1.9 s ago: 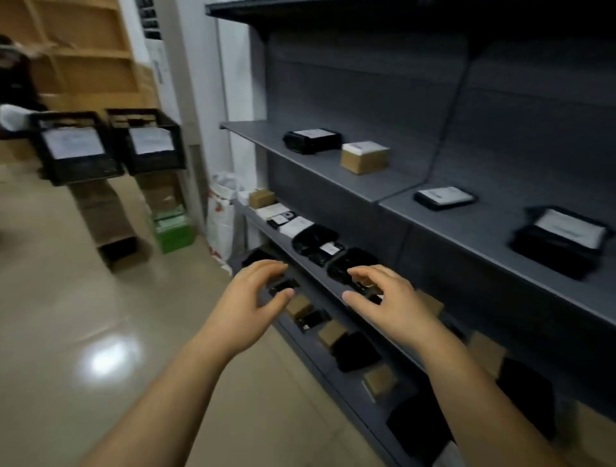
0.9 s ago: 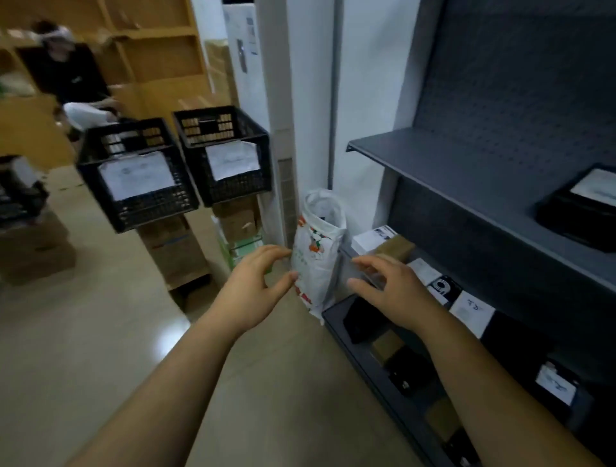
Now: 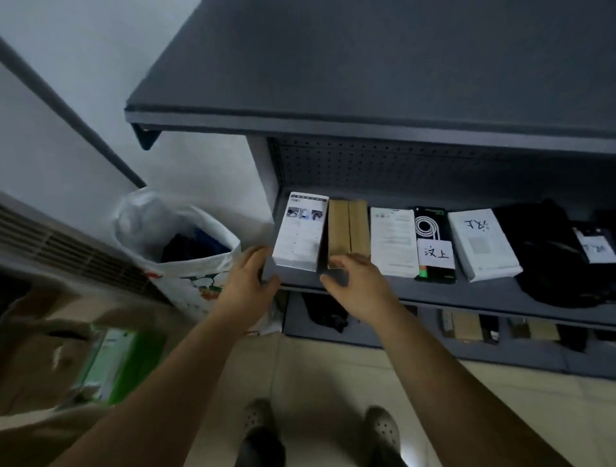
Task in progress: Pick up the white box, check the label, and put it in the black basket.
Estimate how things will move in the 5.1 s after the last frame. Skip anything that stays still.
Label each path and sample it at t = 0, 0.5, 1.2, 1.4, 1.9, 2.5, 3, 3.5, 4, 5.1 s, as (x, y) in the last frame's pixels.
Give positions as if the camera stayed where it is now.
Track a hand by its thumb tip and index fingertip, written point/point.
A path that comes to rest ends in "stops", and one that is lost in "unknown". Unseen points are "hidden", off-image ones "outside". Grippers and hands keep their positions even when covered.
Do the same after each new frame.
white box with red-marked shipping label: (300, 230) (300, 228) (296, 227) (290, 226) (296, 239) (305, 250) (318, 274) (301, 271) (248, 254) hidden
left hand: (276, 275)/(270, 249) (280, 250)/(286, 252) (280, 251)/(278, 234) (278, 251)/(282, 244) (277, 261)/(284, 253) (290, 236)/(289, 203) (300, 264)/(304, 244) (266, 286)/(271, 267) outside/(32, 300) unknown
right hand: (321, 276)/(327, 257) (308, 258)/(315, 241) (290, 247)/(297, 240) (295, 252)/(293, 242) (307, 264)/(307, 260) (331, 265)/(333, 242) (373, 232)/(374, 198) (331, 331)/(323, 312) (257, 435)/(253, 376) unknown

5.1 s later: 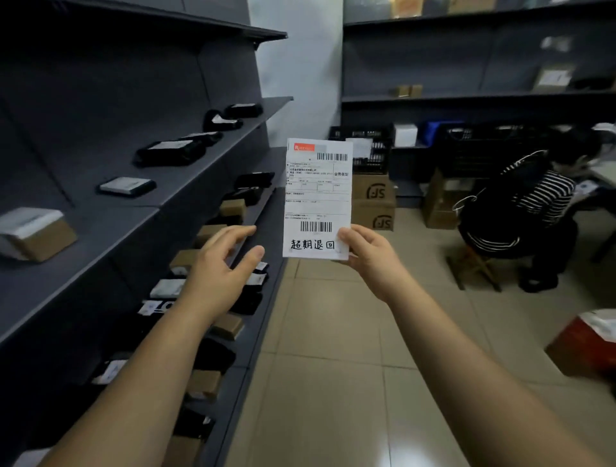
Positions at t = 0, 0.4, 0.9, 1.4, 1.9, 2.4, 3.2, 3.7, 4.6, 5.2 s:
white box with red-marked shipping label: (318, 199) (330, 165) (353, 128) (355, 110) (357, 107) (367, 110) (359, 144) (361, 146) (363, 121) hidden
left hand: (258, 247)/(258, 229) (296, 186)/(295, 177) (328, 138)/(328, 134) (337, 117)/(337, 113) (341, 106)/(342, 103) (352, 108)/(352, 106) (347, 133)/(346, 134) (347, 136)/(347, 137) (341, 113)/(339, 112) (318, 111)/(310, 108)
right hand: (340, 233)/(328, 231) (343, 184)/(336, 183) (361, 140)/(356, 140) (362, 117)/(359, 120) (361, 110)/(359, 112) (370, 112)/(368, 115) (361, 138)/(364, 145) (356, 144)/(363, 142) (352, 115)/(351, 116) (318, 110)/(310, 110)

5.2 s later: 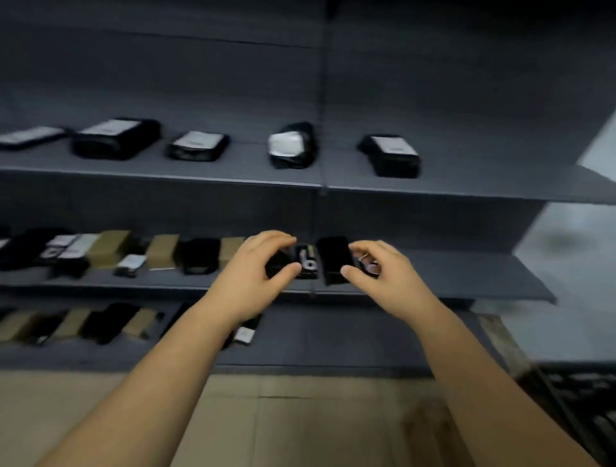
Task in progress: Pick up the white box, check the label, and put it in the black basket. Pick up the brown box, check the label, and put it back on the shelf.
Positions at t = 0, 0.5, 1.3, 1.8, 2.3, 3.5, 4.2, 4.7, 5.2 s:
left hand: (298, 263)/(298, 238) outside outside outside outside outside outside outside outside
right hand: (344, 267)/(346, 248) outside outside outside outside outside outside outside outside

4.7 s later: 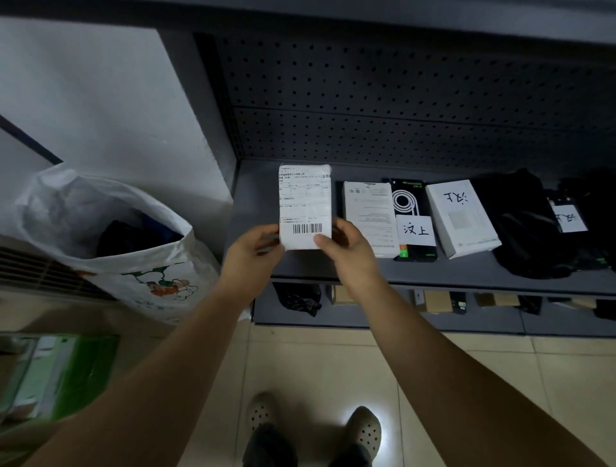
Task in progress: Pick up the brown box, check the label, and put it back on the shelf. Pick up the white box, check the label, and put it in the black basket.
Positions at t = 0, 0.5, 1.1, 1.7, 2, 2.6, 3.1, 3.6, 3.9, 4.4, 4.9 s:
brown cardboard box: (305, 207) (299, 210) (281, 200) stops
flat white box with shipping label: (372, 219) (372, 219) (372, 219) (370, 218) (361, 212) (357, 209) (359, 218) (380, 191) (394, 258) (383, 221) (398, 226)
left hand: (283, 246)/(285, 228) (274, 248)/(278, 229) (260, 224)/(262, 209) (357, 244)/(349, 233) (352, 245)/(353, 224) (356, 251)/(352, 231) (342, 245)/(342, 233) (358, 231)/(356, 201) (384, 235)/(388, 211) (358, 231)/(357, 218) (342, 263)/(333, 244)
right hand: (316, 237)/(324, 220) (311, 243)/(317, 224) (289, 218)/(298, 211) (388, 246)/(387, 237) (371, 237)/(371, 230) (359, 225)/(357, 218) (382, 239)/(379, 233) (408, 228)/(417, 210) (437, 239)/(421, 223) (435, 232)/(431, 218) (424, 273)/(412, 267)

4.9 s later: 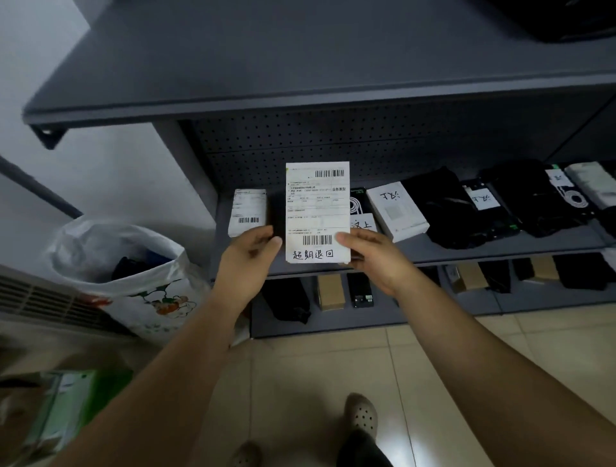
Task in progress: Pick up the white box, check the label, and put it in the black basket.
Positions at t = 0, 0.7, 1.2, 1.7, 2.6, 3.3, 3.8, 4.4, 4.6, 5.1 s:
flat white box with shipping label: (318, 212) (488, 234) hidden hidden hidden hidden hidden hidden outside outside
left hand: (278, 239)/(274, 230) (301, 288)/(320, 243) unknown
right hand: (335, 238)/(331, 238) (503, 321)/(472, 307) unknown

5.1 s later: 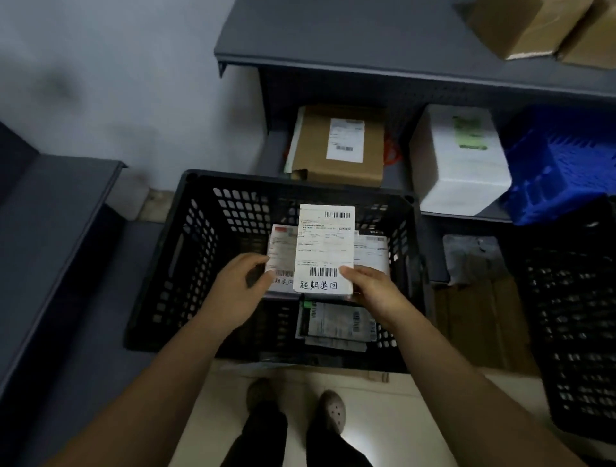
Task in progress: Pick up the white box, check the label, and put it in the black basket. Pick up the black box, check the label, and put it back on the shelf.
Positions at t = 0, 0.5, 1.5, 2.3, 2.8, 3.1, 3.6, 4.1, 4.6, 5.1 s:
flat white box with shipping label: (324, 248) (312, 245) (275, 253) (279, 254) (279, 254) hidden hidden hidden hidden hidden
left hand: (272, 273)/(275, 261) (243, 273)/(241, 263) (235, 263)/(237, 253) (219, 265)/(221, 251) outside unknown
right hand: (340, 268)/(334, 269) (324, 262)/(321, 264) (289, 261)/(306, 250) (274, 267)/(289, 244) outside unknown

